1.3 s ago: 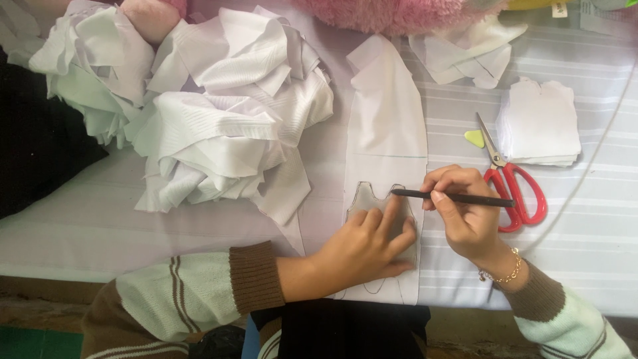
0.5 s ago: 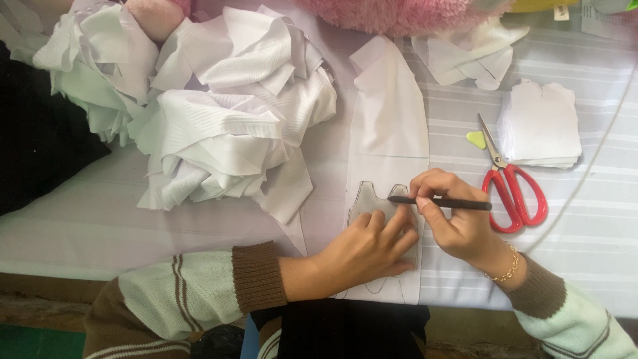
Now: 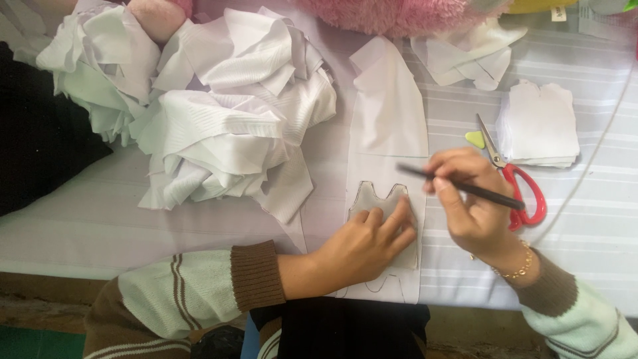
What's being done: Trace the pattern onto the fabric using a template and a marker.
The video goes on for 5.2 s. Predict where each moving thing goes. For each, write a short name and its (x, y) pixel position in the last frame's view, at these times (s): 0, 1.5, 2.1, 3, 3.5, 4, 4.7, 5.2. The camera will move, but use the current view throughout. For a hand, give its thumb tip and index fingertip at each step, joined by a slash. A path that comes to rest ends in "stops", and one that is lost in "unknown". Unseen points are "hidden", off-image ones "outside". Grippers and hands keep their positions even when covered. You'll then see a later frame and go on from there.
black marker pen: (461, 185) (428, 182) (428, 201) (430, 203) (435, 189) (431, 192) (423, 187) (426, 185)
left hand: (398, 243)/(402, 227) (379, 227)/(377, 218) (375, 226)/(390, 206) (378, 226)/(391, 207) (379, 229)/(391, 207) (393, 234)/(391, 209) (391, 235)/(391, 210) (401, 240)/(393, 208)
right hand: (439, 176)/(441, 177) (408, 174)/(412, 175) (414, 186)/(408, 194) (412, 189)/(407, 197) (418, 181)/(412, 192) (413, 185)/(405, 193) (407, 179)/(400, 183) (410, 177)/(401, 183)

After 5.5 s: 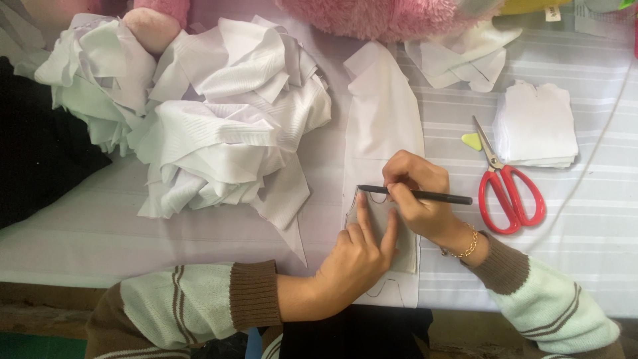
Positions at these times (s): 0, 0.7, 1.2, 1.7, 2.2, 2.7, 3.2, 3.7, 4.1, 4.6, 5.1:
black marker pen: (415, 194) (410, 194) (403, 197) (395, 206) (392, 206) (432, 184) (407, 211) (378, 211) (368, 233) (361, 253) (362, 252)
left hand: (376, 232)/(390, 208) (372, 231)/(386, 212) (369, 234)/(373, 219) (367, 236)/(376, 232) (366, 239)/(375, 246) (378, 232)/(381, 211) (377, 247)/(371, 218) (380, 250)/(377, 224) (373, 254)/(388, 251) (377, 276)/(388, 272) (366, 280)/(381, 279)
right hand: (399, 183)/(393, 189) (394, 178)/(388, 189) (387, 181)/(382, 195) (378, 198)/(372, 207) (377, 202)/(372, 209) (409, 166)/(403, 169) (383, 194)/(379, 205) (362, 202)/(364, 212) (354, 228)/(364, 231) (343, 240)/(317, 252) (341, 243)/(319, 255)

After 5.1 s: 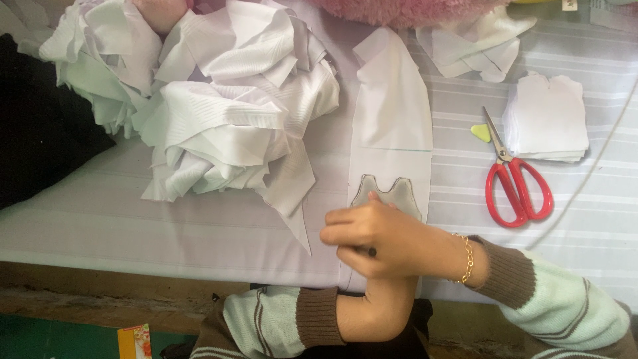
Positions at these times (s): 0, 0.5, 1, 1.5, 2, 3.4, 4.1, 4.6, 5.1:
black marker pen: (367, 250) (378, 222) (482, 186) (512, 297) (424, 317) (451, 308) (467, 299) (487, 295) (497, 288)
left hand: (368, 277)/(382, 276) (373, 251)/(394, 253) (372, 235)/(396, 214) (362, 247)/(371, 241) (358, 234)/(366, 246) (367, 248)/(387, 232) (366, 255)/(390, 228) (368, 251)/(379, 232) (369, 250)/(377, 245)
right hand: (346, 240)/(323, 252) (364, 225)/(372, 224) (441, 177)/(454, 176) (565, 316)/(537, 306) (406, 295)/(405, 304) (430, 287)/(432, 297) (457, 279)/(457, 294) (475, 276)/(476, 290) (487, 266)/(488, 279)

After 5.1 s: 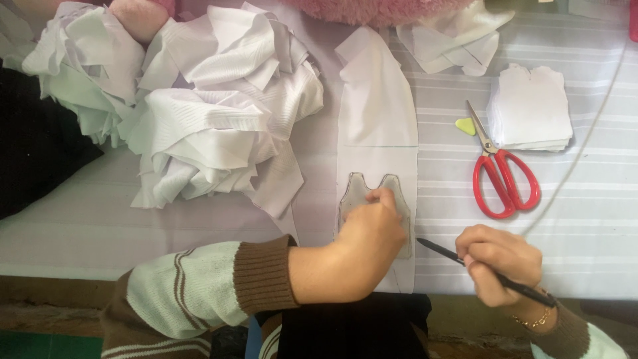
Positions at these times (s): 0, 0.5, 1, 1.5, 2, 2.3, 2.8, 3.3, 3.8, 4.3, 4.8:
black marker pen: (484, 271) (468, 283) (468, 313) (433, 215) (494, 177) (583, 162) (587, 164) (489, 166) (403, 162) (401, 165) (389, 182)
grey vest-shaped template: (374, 216) (374, 216) (374, 216) (374, 216) (416, 198) (475, 167) (476, 167) (432, 204) (368, 199) (360, 198) (356, 205)
long white fabric strip: (377, 161) (377, 161) (377, 161) (377, 161) (377, 161) (373, 166) (363, 229) (362, 236) (361, 233) (361, 243) (361, 243)
left hand: (362, 243)/(370, 238) (378, 236)/(376, 226) (370, 236)/(372, 224) (353, 234)/(371, 232) (296, 188)/(314, 201) (354, 297)/(358, 270) (367, 345)/(365, 344) (343, 175)/(359, 179) (338, 145)/(356, 128) (343, 192)/(343, 155) (340, 201)/(337, 168)
right hand: (474, 251)/(476, 263) (462, 261)/(460, 274) (453, 285)/(457, 299) (391, 235)/(396, 175) (472, 185)/(453, 165) (535, 134)/(540, 120) (539, 134)/(543, 118) (454, 172)/(438, 153) (389, 168)/(384, 159) (374, 174)/(377, 165) (367, 222)/(375, 174)

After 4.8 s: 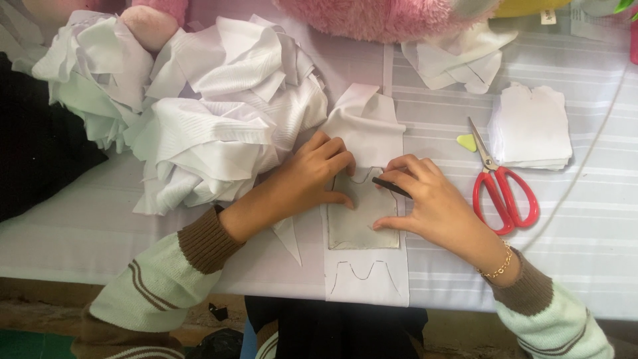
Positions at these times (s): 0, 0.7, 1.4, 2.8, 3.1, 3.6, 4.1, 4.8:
black marker pen: (397, 189) (397, 189) (477, 161) (441, 195) (442, 196) (450, 210) (456, 219) (452, 252)
left hand: (347, 206)/(346, 174) (347, 204)/(359, 188) (378, 221)/(380, 206) (369, 233)/(395, 211) (363, 229)/(394, 214) (354, 225)/(395, 218) (356, 224)/(398, 217) (377, 240)/(400, 216)
right hand: (374, 229)/(383, 182) (377, 227)/(387, 193) (477, 146)/(456, 156) (420, 178)/(421, 188) (422, 177)/(422, 187) (426, 190)/(424, 205) (433, 199)/(429, 214) (433, 225)/(425, 241)

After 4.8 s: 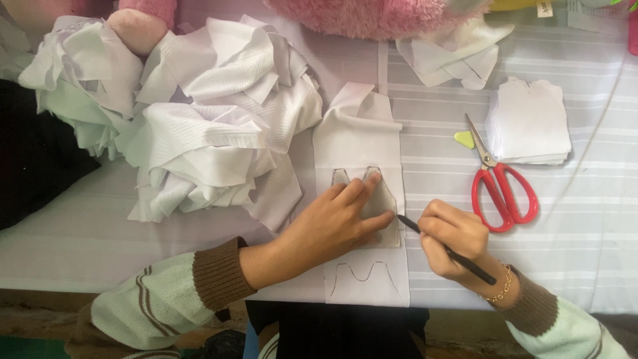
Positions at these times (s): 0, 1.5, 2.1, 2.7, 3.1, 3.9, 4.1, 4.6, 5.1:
black marker pen: (447, 249) (482, 247) (428, 146) (428, 149) (425, 153) (420, 161) (416, 169) (417, 163) (411, 175)
left hand: (372, 239)/(395, 214) (369, 224)/(390, 222) (372, 240)/(394, 221) (372, 242)/(394, 223) (372, 241)/(396, 223) (366, 239)/(394, 225) (361, 237)/(394, 226) (361, 237)/(392, 226) (357, 232)/(392, 228)
right hand: (428, 223)/(420, 239) (471, 211)/(459, 221) (389, 149)/(390, 155) (391, 150)/(389, 157) (389, 152)/(388, 159) (389, 156)/(384, 163) (384, 163)/(378, 172) (388, 155)/(382, 165) (382, 169)/(373, 178)

